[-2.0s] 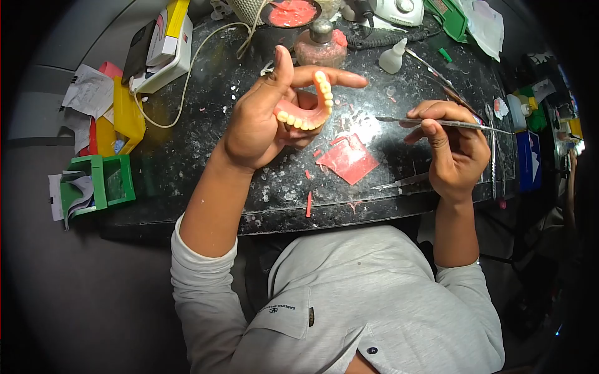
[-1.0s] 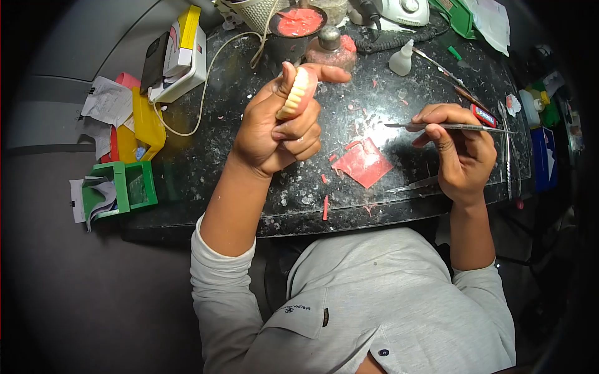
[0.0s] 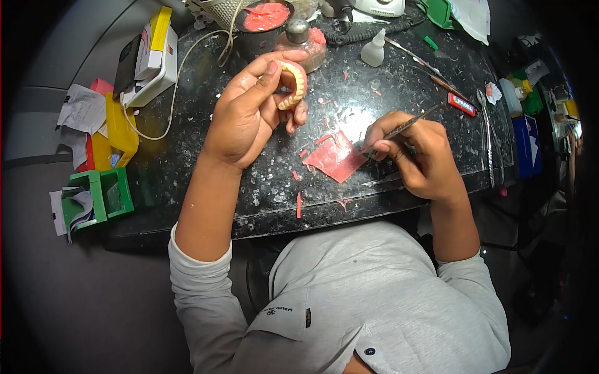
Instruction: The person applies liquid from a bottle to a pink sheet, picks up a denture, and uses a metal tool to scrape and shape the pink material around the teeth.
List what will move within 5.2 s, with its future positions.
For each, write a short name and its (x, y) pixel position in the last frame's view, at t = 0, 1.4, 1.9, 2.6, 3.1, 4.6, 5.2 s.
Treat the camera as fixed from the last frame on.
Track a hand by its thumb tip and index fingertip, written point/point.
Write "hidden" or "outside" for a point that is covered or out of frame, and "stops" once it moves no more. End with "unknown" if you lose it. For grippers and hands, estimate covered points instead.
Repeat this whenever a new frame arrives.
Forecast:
pink denture with cream teeth: (296, 85) (324, 112) (317, 109) (325, 114) (329, 116) (326, 106) (317, 101)
metal wax carving tool: (400, 130) (420, 126) (443, 112) (428, 131) (421, 141) (431, 132) (407, 129)
left hand: (272, 59)/(304, 53) (304, 81)/(328, 82) (292, 89)/(312, 66) (300, 100)/(315, 75) (306, 102)/(321, 81) (301, 90)/(319, 74) (283, 77)/(310, 69)
right hand: (377, 139)/(380, 141) (417, 129)/(412, 103) (453, 117)/(444, 92) (441, 143)/(431, 115) (422, 148)/(414, 128) (410, 128)/(413, 115) (376, 139)/(379, 137)

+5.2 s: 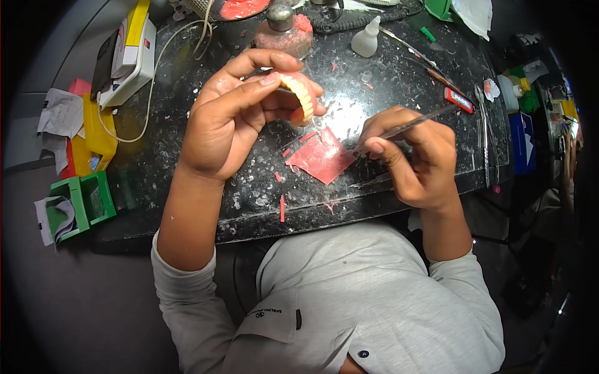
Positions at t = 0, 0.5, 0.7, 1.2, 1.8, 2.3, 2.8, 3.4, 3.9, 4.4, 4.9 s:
pink denture with cream teeth: (300, 96) (302, 105) (303, 107) (304, 107) (292, 104) (289, 106) (301, 120) stops
metal wax carving tool: (402, 129) (416, 150) (412, 150) (416, 146) (425, 122) (399, 126) (416, 150) (407, 153) (411, 148) stops
left hand: (261, 70)/(293, 60) (269, 76)/(301, 69) (271, 78)/(303, 71) (269, 80)/(300, 72) (263, 76)/(295, 69) (258, 76)/(291, 72) (278, 92)/(307, 92) (286, 95)/(315, 94) (284, 93)/(311, 92) unknown
right hand: (367, 139)/(371, 137) (387, 146)/(394, 132) (380, 147)/(385, 130) (383, 139)/(386, 123) (397, 122)/(394, 116) (364, 138)/(368, 136) (400, 152)/(393, 129) (374, 150)/(378, 135) (375, 146)/(378, 131) stops

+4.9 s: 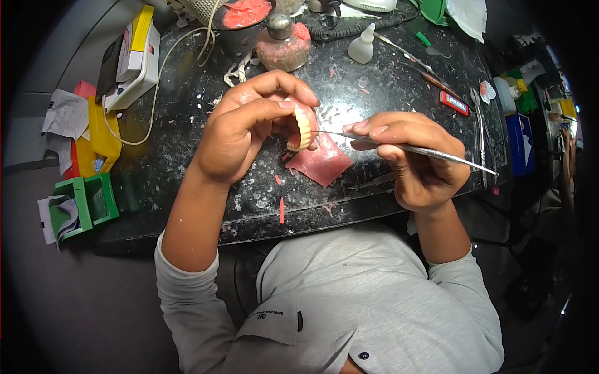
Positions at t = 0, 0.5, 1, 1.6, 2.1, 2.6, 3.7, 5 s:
metal wax carving tool: (404, 147) (408, 121) (387, 123) (406, 147) (399, 149) (405, 144) (379, 133) (399, 147)
left hand: (283, 98)/(308, 95) (281, 98)/(306, 98) (280, 98)/(304, 97) (287, 104)/(312, 102) (291, 106)/(315, 104) (290, 105)/(314, 103) (284, 99)/(308, 98) (296, 111)/(321, 107)
right hand: (372, 147)/(373, 131) (383, 124)/(382, 121) (366, 135)/(366, 137) (377, 145)/(374, 130) (372, 144)/(364, 134) (373, 142)/(372, 126) (364, 145)/(359, 142) (364, 148)/(366, 130)

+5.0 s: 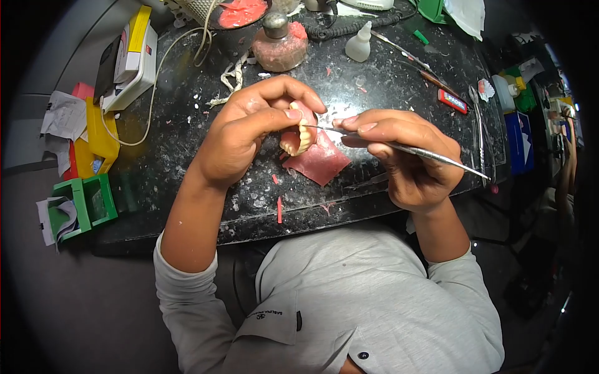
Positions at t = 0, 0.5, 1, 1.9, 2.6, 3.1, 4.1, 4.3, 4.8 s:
pink denture with cream teeth: (301, 130) (302, 130) (301, 130) (297, 118) (301, 125) (301, 125) (302, 116) (308, 124) (317, 131)
metal wax carving tool: (397, 145) (400, 142) (401, 143) (382, 127) (401, 154) (399, 151) (413, 129) (416, 133) (411, 135)
left hand: (293, 110)/(318, 105) (293, 109)/(318, 105) (293, 109)/(318, 105) (285, 94)/(306, 87) (296, 99)/(313, 93) (297, 99)/(314, 93) (297, 96)/(313, 89) (306, 110)/(315, 99) (319, 122)/(325, 104)
right hand: (361, 146)/(362, 128) (372, 141)/(368, 123) (366, 143)/(367, 125) (360, 138)/(361, 137) (370, 147)/(366, 132) (373, 146)/(365, 130) (380, 127)/(377, 121) (402, 128)/(395, 107) (383, 132)/(384, 113)

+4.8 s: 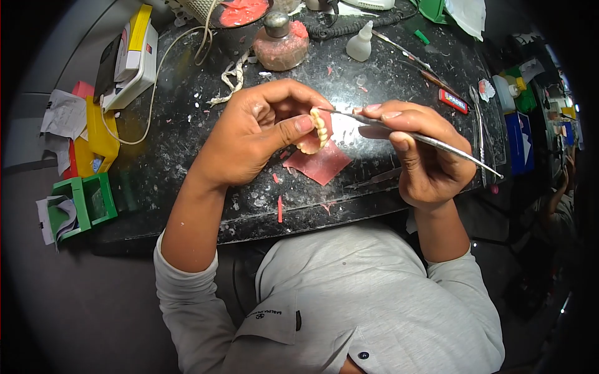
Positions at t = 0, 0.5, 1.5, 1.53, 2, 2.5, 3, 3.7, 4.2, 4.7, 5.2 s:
pink denture with cream teeth: (318, 130) (318, 130) (317, 128) (317, 128) (309, 116) (309, 117) (314, 124) (317, 126) (316, 127) (305, 109) (306, 115)
metal wax carving tool: (412, 135) (409, 132) (414, 128) (414, 128) (387, 113) (392, 118) (420, 121) (416, 114) (431, 113) (381, 124) (425, 126)
left hand: (320, 121)/(326, 103) (320, 121)/(326, 105) (319, 121)/(327, 106) (319, 121)/(326, 106) (307, 99)/(321, 90) (305, 101)/(322, 91) (313, 110)/(329, 99) (315, 115)/(332, 101) (314, 118)/(332, 104) (298, 95)/(318, 74) (301, 100)/(321, 84)
right hand: (384, 131)/(385, 112) (380, 130)/(382, 111) (387, 126)/(387, 108) (389, 126)/(388, 109) (365, 127)/(366, 126) (372, 124)/(370, 126) (403, 117)/(394, 99) (399, 113)/(390, 96) (418, 112)/(407, 96) (358, 139)/(358, 137) (405, 123)/(397, 112)

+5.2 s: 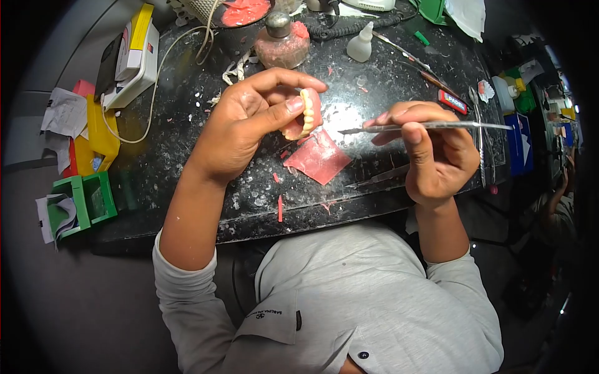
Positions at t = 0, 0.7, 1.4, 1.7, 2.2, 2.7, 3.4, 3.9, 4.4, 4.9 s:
pink denture with cream teeth: (307, 114) (313, 123) (313, 122) (313, 123) (309, 120) (306, 119) (312, 121) (313, 122) (304, 119) (285, 115)
metal wax carving tool: (425, 125) (411, 130) (412, 127) (413, 126) (416, 110) (378, 116) (416, 120) (413, 118) (424, 109) (388, 126)
left hand: (302, 99)/(321, 84) (315, 114)/(329, 96) (317, 112)/(330, 96) (314, 113)/(328, 96) (311, 110)/(327, 95) (303, 100)/(320, 91) (309, 108)/(322, 98) (311, 107)/(323, 96) (306, 104)/(325, 95) (276, 94)/(312, 93)
right hand: (404, 123)/(397, 111) (386, 127)/(383, 107) (388, 123)/(386, 106) (388, 120)/(385, 105) (408, 108)/(397, 101) (358, 132)/(361, 132) (396, 117)/(389, 102) (393, 115)/(384, 102) (413, 109)/(400, 96) (363, 139)/(362, 141)

